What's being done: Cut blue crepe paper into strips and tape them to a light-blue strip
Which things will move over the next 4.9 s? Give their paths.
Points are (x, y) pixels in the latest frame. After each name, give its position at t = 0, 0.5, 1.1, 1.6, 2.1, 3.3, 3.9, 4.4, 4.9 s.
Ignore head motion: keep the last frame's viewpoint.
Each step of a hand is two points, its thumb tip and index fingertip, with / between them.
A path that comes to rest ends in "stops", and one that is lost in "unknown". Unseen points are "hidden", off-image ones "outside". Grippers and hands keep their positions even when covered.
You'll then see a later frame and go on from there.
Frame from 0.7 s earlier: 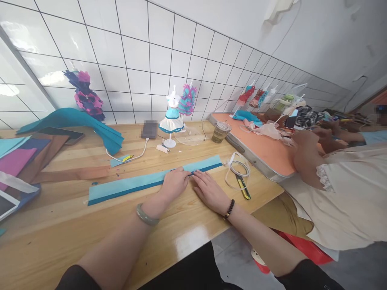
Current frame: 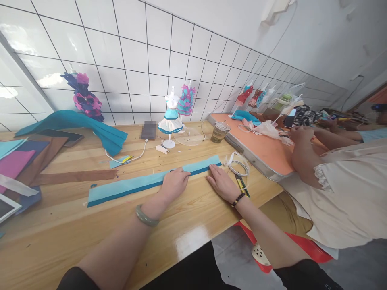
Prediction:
left hand: (188, 176)/(191, 175) (188, 176)/(191, 175) (188, 176)/(191, 176) (187, 176)/(191, 175) (188, 176)/(191, 175) (188, 177)/(191, 176) (187, 183)/(187, 181) (153, 203)/(145, 194) (98, 218)/(99, 207)
right hand: (207, 178)/(209, 166) (210, 177)/(209, 167) (211, 171)/(215, 163) (196, 186)/(192, 173) (208, 173)/(211, 164) (202, 176)/(198, 171) (200, 180)/(197, 174) stops

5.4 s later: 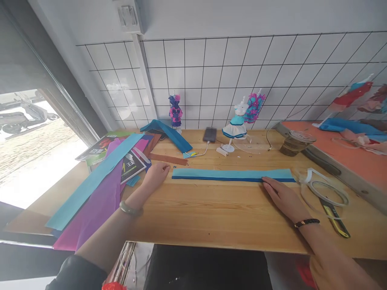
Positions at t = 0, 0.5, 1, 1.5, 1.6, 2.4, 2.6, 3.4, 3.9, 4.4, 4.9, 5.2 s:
light-blue paper strip with dark-blue edge: (230, 175) (230, 175) (230, 175) (230, 175) (230, 175) (221, 173) stops
left hand: (169, 167)/(170, 169) (178, 169)/(177, 168) (176, 173)/(177, 164) (172, 173)/(171, 176) (171, 173)/(170, 176) (171, 175)/(169, 176) (170, 174)/(168, 176) (173, 175)/(171, 177) (172, 176)/(170, 178) (172, 175)/(172, 176) (176, 171)/(179, 158) (179, 168)/(179, 153)
right hand: (265, 187)/(261, 181) (263, 187)/(259, 180) (233, 181)/(229, 174) (178, 175)/(176, 163) (179, 175)/(175, 165) (179, 176)/(181, 177) (178, 174)/(180, 176) (176, 176)/(181, 179) (176, 177)/(180, 180) (177, 174)/(180, 177) (181, 165)/(182, 167) (179, 169)/(182, 172)

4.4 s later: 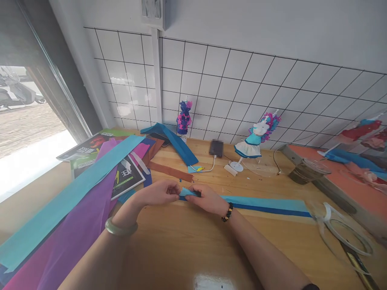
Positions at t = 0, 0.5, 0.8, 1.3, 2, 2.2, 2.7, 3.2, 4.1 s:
light-blue paper strip with dark-blue edge: (239, 202) (241, 202) (239, 202) (238, 200) (233, 195) (232, 195) (224, 191) stops
left hand: (179, 198)/(179, 198) (186, 193)/(188, 175) (189, 190)/(188, 169) (189, 188)/(190, 171) (191, 186)/(187, 165) (193, 186)/(189, 165) (198, 190)/(190, 165) stops
right hand: (186, 196)/(188, 200) (192, 185)/(190, 187) (188, 190)/(190, 193) (189, 196)/(189, 190) (237, 218)/(228, 223) (267, 211)/(259, 211) (296, 212)/(303, 211) (297, 212)/(307, 217) (302, 214)/(310, 219)

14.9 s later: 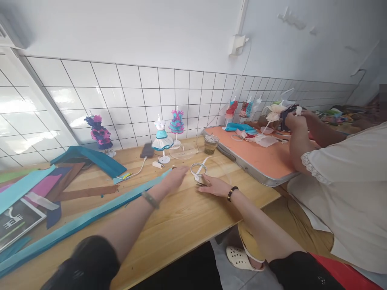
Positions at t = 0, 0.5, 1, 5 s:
roll of white tape: (198, 169) (200, 166) (188, 145) (203, 175)
yellow and black utility knife: (203, 184) (214, 187) (231, 193) (230, 181)
left hand: (184, 176)/(190, 170) (191, 172)/(193, 175) (193, 158)/(191, 159) outside
right hand: (199, 190)/(201, 175) (211, 192)/(214, 174) (230, 195)/(225, 190) (187, 179)/(184, 172)

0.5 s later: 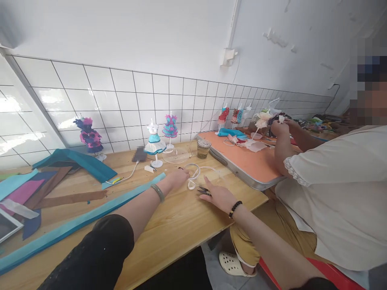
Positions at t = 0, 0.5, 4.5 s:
roll of white tape: (192, 171) (179, 149) (194, 179)
yellow and black utility knife: (205, 191) (220, 197) (219, 185)
left hand: (183, 177)/(185, 180) (183, 162)/(182, 163) outside
right hand: (201, 196)/(205, 178) (219, 199)/(215, 194) (179, 184)/(176, 176)

